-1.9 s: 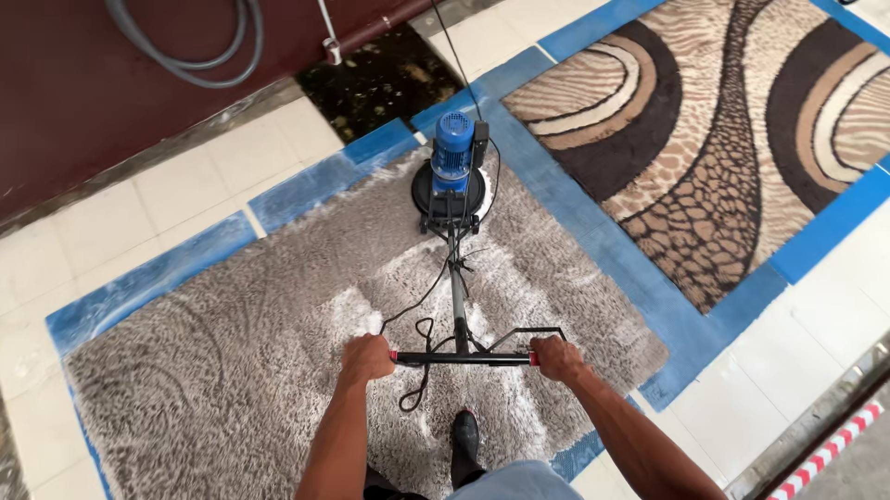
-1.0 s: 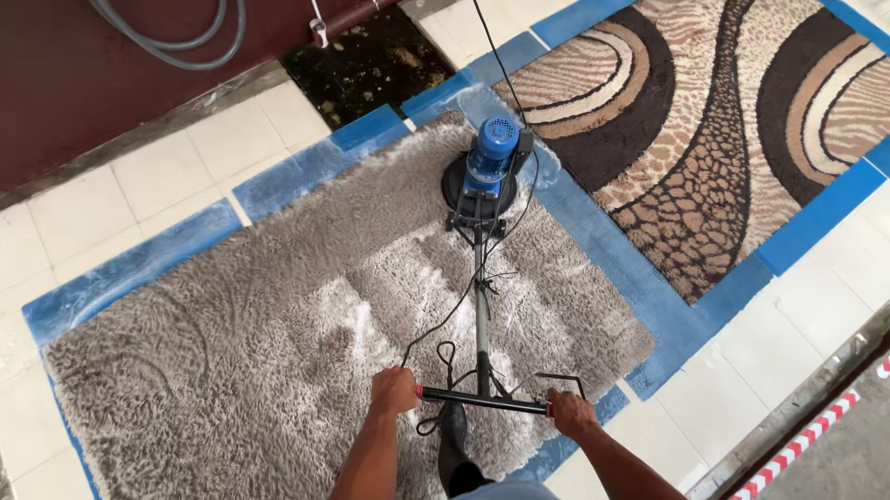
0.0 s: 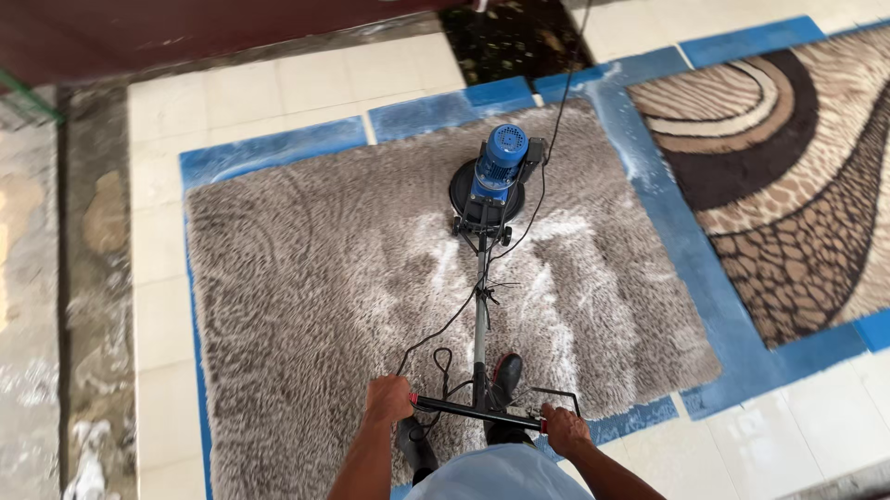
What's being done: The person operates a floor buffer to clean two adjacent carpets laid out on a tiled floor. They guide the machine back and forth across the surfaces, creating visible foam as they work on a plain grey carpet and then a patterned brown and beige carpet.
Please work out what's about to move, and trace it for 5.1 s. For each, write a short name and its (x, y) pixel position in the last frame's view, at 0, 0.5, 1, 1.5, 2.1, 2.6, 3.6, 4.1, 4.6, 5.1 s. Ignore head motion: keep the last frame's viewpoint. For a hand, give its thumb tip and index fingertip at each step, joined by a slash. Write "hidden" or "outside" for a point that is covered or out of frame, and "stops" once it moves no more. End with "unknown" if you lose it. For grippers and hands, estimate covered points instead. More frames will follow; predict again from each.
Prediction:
floor buffer with blue motor: (485, 207) (417, 227) (331, 250) (251, 276) (177, 303) (182, 345) (416, 258) (538, 203) (606, 174) (623, 201)
left hand: (402, 404)/(398, 400) (381, 464)/(375, 459) (350, 485)/(344, 484) outside outside outside (372, 495)/(372, 493) (444, 369)/(442, 364) (482, 281)/(482, 278) (489, 329)/(487, 324)
right hand: (553, 424)/(544, 414) (527, 440)/(523, 430) (483, 414)/(482, 411) (441, 396)/(434, 393) (383, 382)/(381, 385) (376, 403)/(367, 395) (547, 444)/(542, 421) (607, 393)/(605, 377) (618, 359)/(621, 346) (616, 414)/(620, 404)

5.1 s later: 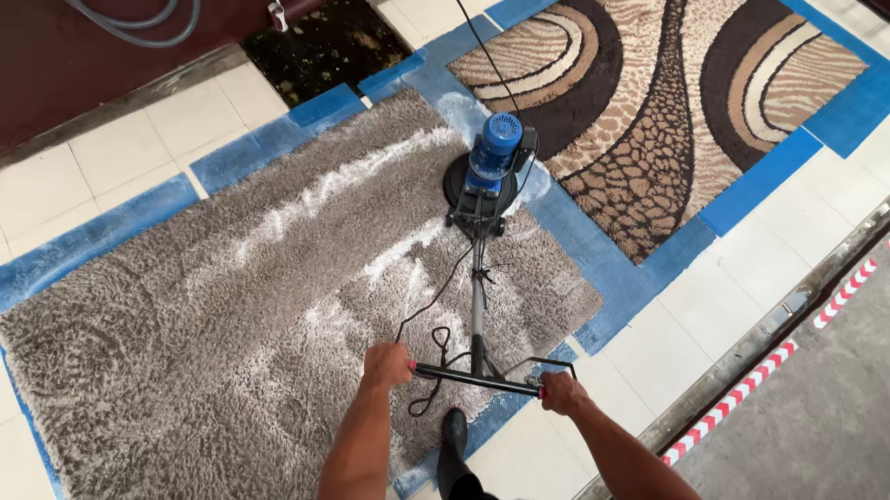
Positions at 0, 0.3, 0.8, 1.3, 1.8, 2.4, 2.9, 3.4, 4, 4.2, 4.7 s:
floor buffer with blue motor: (480, 199) (468, 220) (410, 273) (322, 337) (227, 423) outside outside outside outside outside (356, 408)
left hand: (401, 371)/(399, 366) (401, 422)/(398, 418) outside outside outside outside outside outside outside outside outside
right hand: (543, 399)/(544, 389) (549, 440)/(545, 420) (532, 493)/(526, 469) outside outside outside outside outside outside outside outside

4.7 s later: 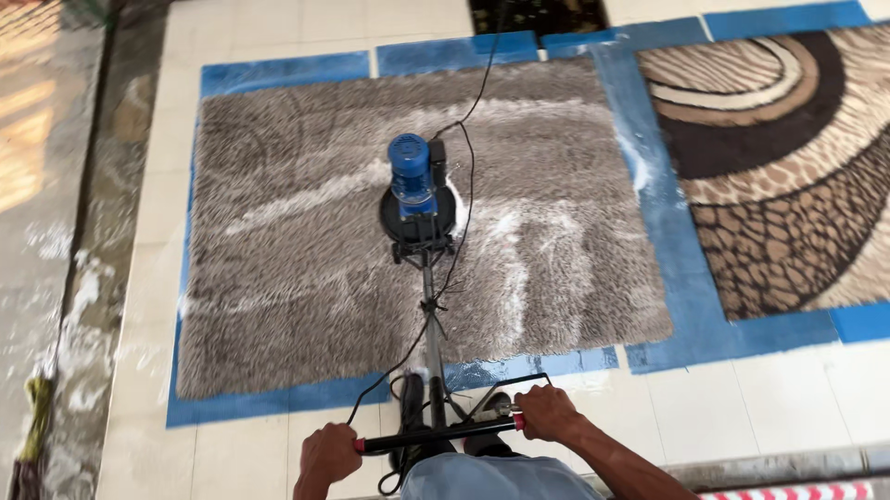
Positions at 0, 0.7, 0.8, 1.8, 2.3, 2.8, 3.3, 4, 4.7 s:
floor buffer with blue motor: (419, 224) (577, 176) (585, 175) (564, 234) (472, 248) (339, 263) (221, 300) (94, 362) (154, 383)
left hand: (351, 452)/(352, 454) (437, 293)/(437, 290) (442, 285)/(443, 283) (406, 400)/(408, 397) (344, 464)/(346, 462) outside outside outside outside
right hand: (532, 425)/(528, 409) (574, 377)/(578, 364) (575, 374)/(581, 363) (541, 484)/(546, 470) outside/(500, 495) (434, 498)/(443, 476) (394, 469)/(390, 455) (305, 461)/(299, 445) outside

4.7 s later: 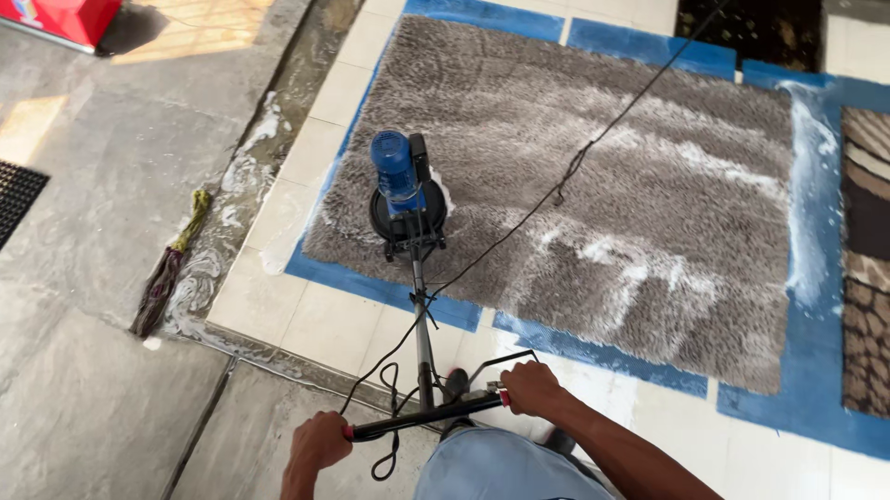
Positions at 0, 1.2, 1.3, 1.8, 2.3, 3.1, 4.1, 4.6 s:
floor buffer with blue motor: (407, 221) (760, 298) (781, 302) (850, 306) (815, 331) (636, 318) (410, 235) (323, 217)
left hand: (345, 436)/(343, 440) (565, 390)/(560, 386) (583, 377)/(578, 373) (630, 349)/(627, 342) (585, 399)/(584, 395) (440, 462)/(441, 459) (332, 462)/(332, 460) (281, 436)/(283, 435)
right hand: (520, 406)/(516, 389) outside outside outside/(737, 495) outside outside (491, 467)/(488, 452) (440, 406)/(437, 395)

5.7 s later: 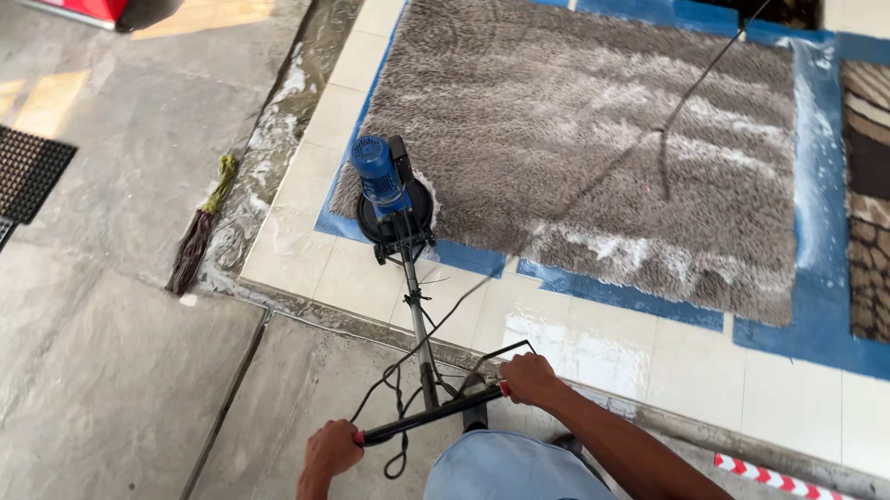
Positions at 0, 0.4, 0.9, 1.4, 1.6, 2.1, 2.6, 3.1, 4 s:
floor buffer with blue motor: (394, 221) (477, 237) (598, 275) (712, 298) (754, 302) (851, 302) outside outside (799, 209)
left hand: (354, 447)/(355, 446) (378, 455)/(380, 455) (446, 450)/(446, 450) (528, 413)/(524, 411) (557, 404)/(554, 401) (616, 367)/(613, 364) (645, 332)/(643, 336) (651, 360)/(649, 361) (648, 381)/(645, 377)
right hand: (520, 395)/(517, 381) (556, 459)/(554, 442) outside outside outside outside (732, 495)/(738, 484) (773, 498)/(773, 493) (819, 459)/(812, 441)

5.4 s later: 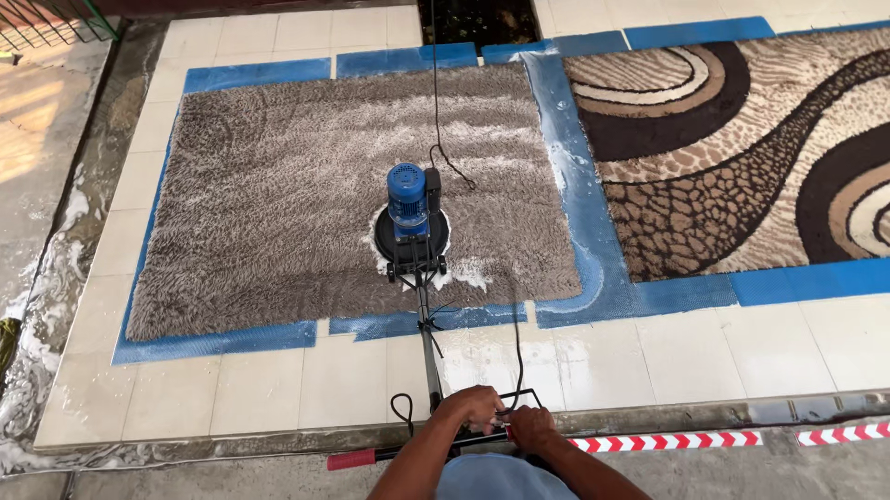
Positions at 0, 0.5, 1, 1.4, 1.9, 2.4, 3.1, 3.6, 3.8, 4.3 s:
floor buffer with blue motor: (412, 246) (410, 246) (432, 247) (459, 256) (529, 220) (639, 179) (778, 127) (849, 111) (874, 112) outside
left hand: (486, 421)/(504, 410) (258, 456)/(263, 446) (355, 430)/(334, 408) (386, 459)/(373, 446) (399, 372)/(393, 372) (487, 277)/(482, 278) (618, 169)/(618, 167) (679, 162)/(678, 162) (694, 161)/(695, 160) (741, 133)/(737, 134)
right hand: (514, 436)/(508, 422) (515, 420)/(509, 407) (522, 430)/(518, 411) (540, 444)/(540, 428) (548, 405)/(549, 393) (610, 343)/(615, 337) (697, 267)/(702, 265) (757, 248)/(758, 247) (769, 238)/(769, 238) (816, 207)/(816, 211)

